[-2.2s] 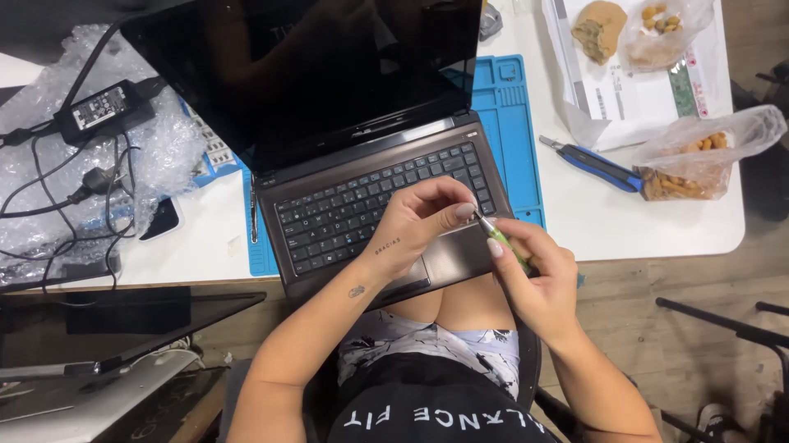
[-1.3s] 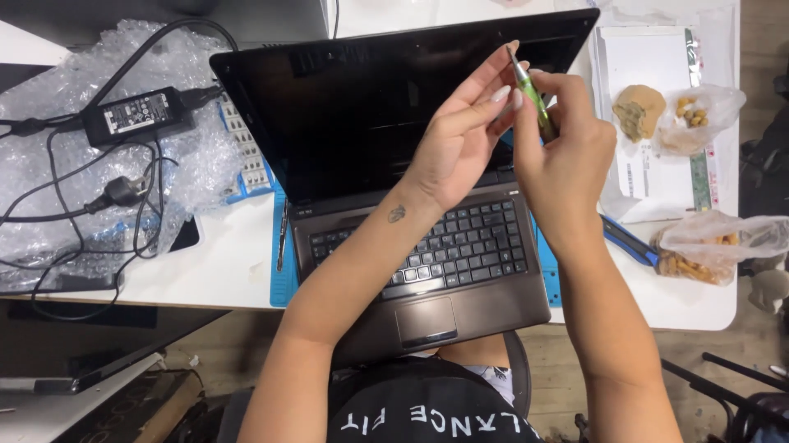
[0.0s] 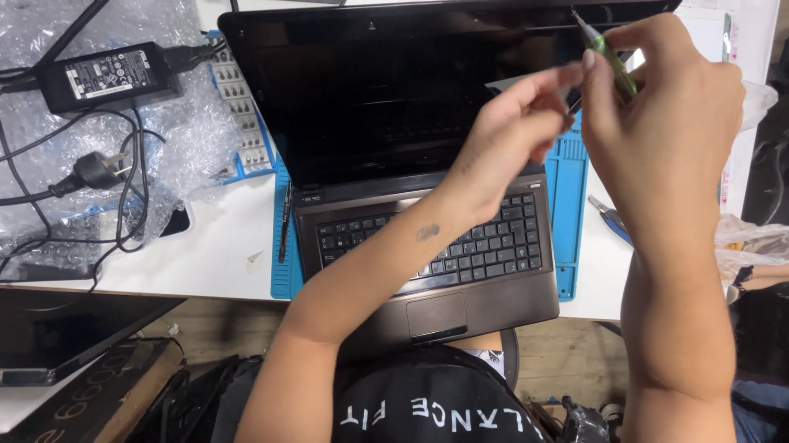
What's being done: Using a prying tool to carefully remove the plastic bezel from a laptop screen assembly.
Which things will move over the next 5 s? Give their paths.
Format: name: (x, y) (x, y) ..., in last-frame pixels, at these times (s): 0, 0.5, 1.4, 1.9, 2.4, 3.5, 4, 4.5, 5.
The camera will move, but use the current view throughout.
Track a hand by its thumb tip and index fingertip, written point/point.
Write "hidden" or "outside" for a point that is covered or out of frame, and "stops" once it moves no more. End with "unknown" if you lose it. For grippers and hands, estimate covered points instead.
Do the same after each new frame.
green precision screwdriver: (609, 57) (606, 65) (625, 62) (606, 53) (605, 58) (602, 57) (610, 57) (607, 56) (607, 67)
left hand: (562, 118)/(584, 69) (573, 27)/(553, 6) (582, 27)/(575, 3) (580, 27)/outside (580, 28)/outside (569, 24)/(571, 0) stops
right hand: (599, 58)/(612, 55) (614, 77)/(628, 64) (614, 61)/(647, 68) (605, 65)/(631, 114) (617, 72)/(629, 110) (612, 71)/(631, 107) (645, 80)/(640, 91) (639, 82)/(636, 87) (609, 81)/(629, 76)

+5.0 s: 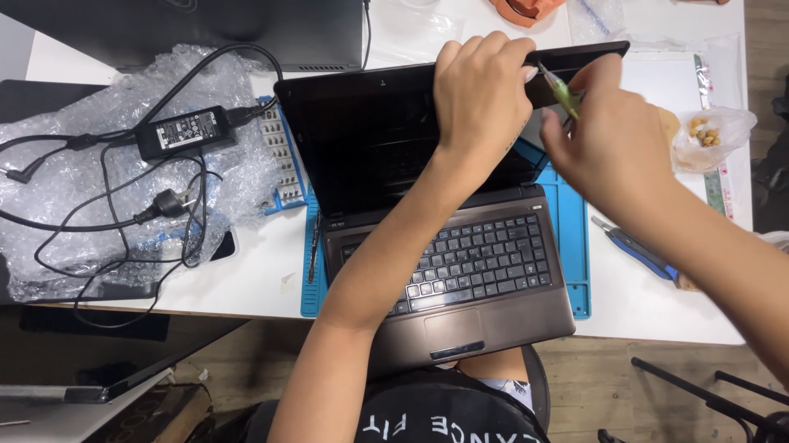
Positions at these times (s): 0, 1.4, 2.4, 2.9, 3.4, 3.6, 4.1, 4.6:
left hand: (527, 67)/(530, 51) (528, 65)/(528, 54) (529, 67)/(528, 53) (525, 65)/(526, 54) (524, 64)/(517, 68) (518, 65)/(519, 72) (527, 63)/(519, 67) (531, 66)/(522, 61)
right hand: (566, 105)/(583, 100) (589, 115)/(586, 116) (587, 100)/(583, 86) (560, 84)/(556, 118) (594, 102)/(580, 81) (557, 97)/(581, 127) (580, 118)/(582, 105) (561, 97)/(585, 114)

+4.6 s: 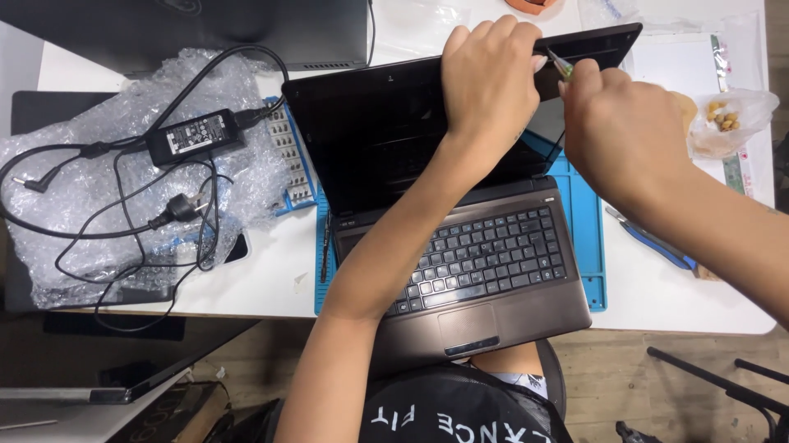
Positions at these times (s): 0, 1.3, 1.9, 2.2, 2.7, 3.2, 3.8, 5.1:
green precision screwdriver: (565, 70) (580, 73) (659, 253) (643, 265) (657, 272) (655, 274) (655, 274) (588, 323)
left hand: (539, 54)/(529, 50) (548, 58)/(546, 41) (610, 94)/(608, 86) (598, 204)/(593, 201) (611, 146)/(614, 139) (604, 136)/(599, 141) (625, 205)/(623, 211) (555, 291)/(561, 292)
right hand: (571, 85)/(596, 102) (580, 87)/(592, 113) (656, 254)/(646, 245) (642, 270)/(640, 257) (653, 273)/(650, 259) (651, 274)/(648, 261) (650, 275)/(643, 259) (577, 326)/(570, 305)

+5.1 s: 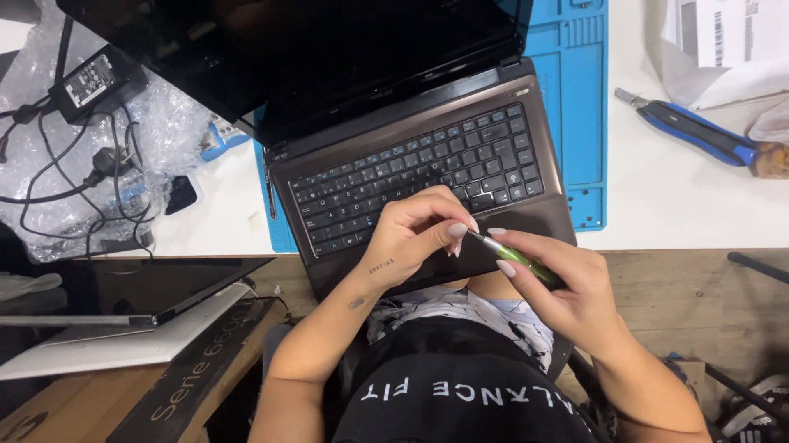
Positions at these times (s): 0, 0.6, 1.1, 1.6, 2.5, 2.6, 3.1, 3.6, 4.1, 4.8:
green precision screwdriver: (518, 258) (459, 252) (314, 177) (177, 37) (174, 11) (175, 13) (189, 17) outside (257, 15) (340, 76)
left hand: (466, 223)/(477, 224) (409, 219)/(422, 216) (271, 136)/(291, 113) (163, 30)/outside (109, 11)/outside outside outside outside (138, 4)/outside (207, 50)/(245, 34)
right hand: (504, 263)/(496, 237) (445, 256)/(437, 229) (306, 173)/(306, 148) (181, 49)/(175, 26) (174, 19)/(171, 1) (174, 20)/(172, 1) (185, 20)/(186, 6) outside (246, 23)/(257, 4) (330, 82)/(337, 65)

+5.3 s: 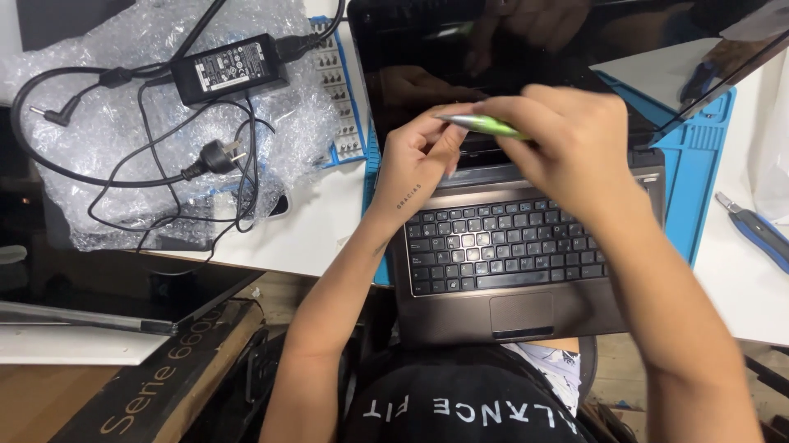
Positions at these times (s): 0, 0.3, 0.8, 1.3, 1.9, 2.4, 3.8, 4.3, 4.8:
green precision screwdriver: (489, 126) (469, 116) (477, 112) (459, 124) (444, 131) (453, 132) (584, 305) (613, 338) (631, 347)
left hand: (463, 126)/(478, 110) (461, 128)/(446, 163) (460, 130)/(468, 125) (453, 135)/(454, 147) (450, 140)/(459, 132) (454, 145)/(462, 131) (532, 277)/(540, 269) (556, 290)/(570, 295) (570, 289)/(595, 294)
right hand: (501, 115)/(484, 108) (477, 120)/(463, 101) (484, 119)/(457, 110) (469, 107)/(455, 102) (466, 109)/(469, 114) (474, 115)/(465, 112) (580, 317)/(587, 293) (607, 349)/(615, 325) (623, 350)/(636, 329)

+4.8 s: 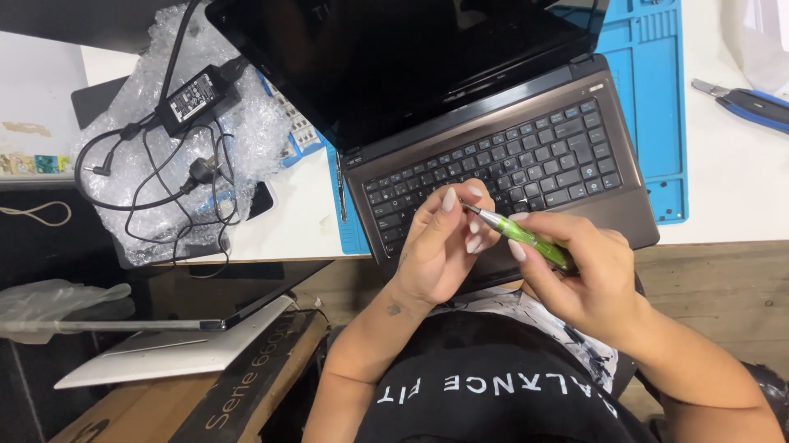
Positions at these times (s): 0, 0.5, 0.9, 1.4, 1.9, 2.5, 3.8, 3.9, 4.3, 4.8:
green precision screwdriver: (523, 236) (550, 250) (559, 255) (558, 260) (550, 260) (560, 269) (444, 172) (418, 139) (338, 36) (332, 30)
left hand: (454, 195)/(481, 195) (486, 208)/(506, 204) (501, 213)/(519, 210) (498, 214)/(517, 212) (493, 212)/(515, 208) (494, 218)/(522, 210) (401, 134)/(413, 107) (370, 100)/(391, 64) (287, 42)/outside (262, 33)/outside
right hand: (519, 242)/(520, 217) (546, 255)/(548, 230) (559, 259)/(559, 237) (556, 262)/(559, 242) (546, 264)/(550, 243) (548, 269)/(552, 248) (443, 182)/(447, 164) (414, 146)/(416, 128) (341, 50)/(347, 30) (333, 45)/(342, 28)

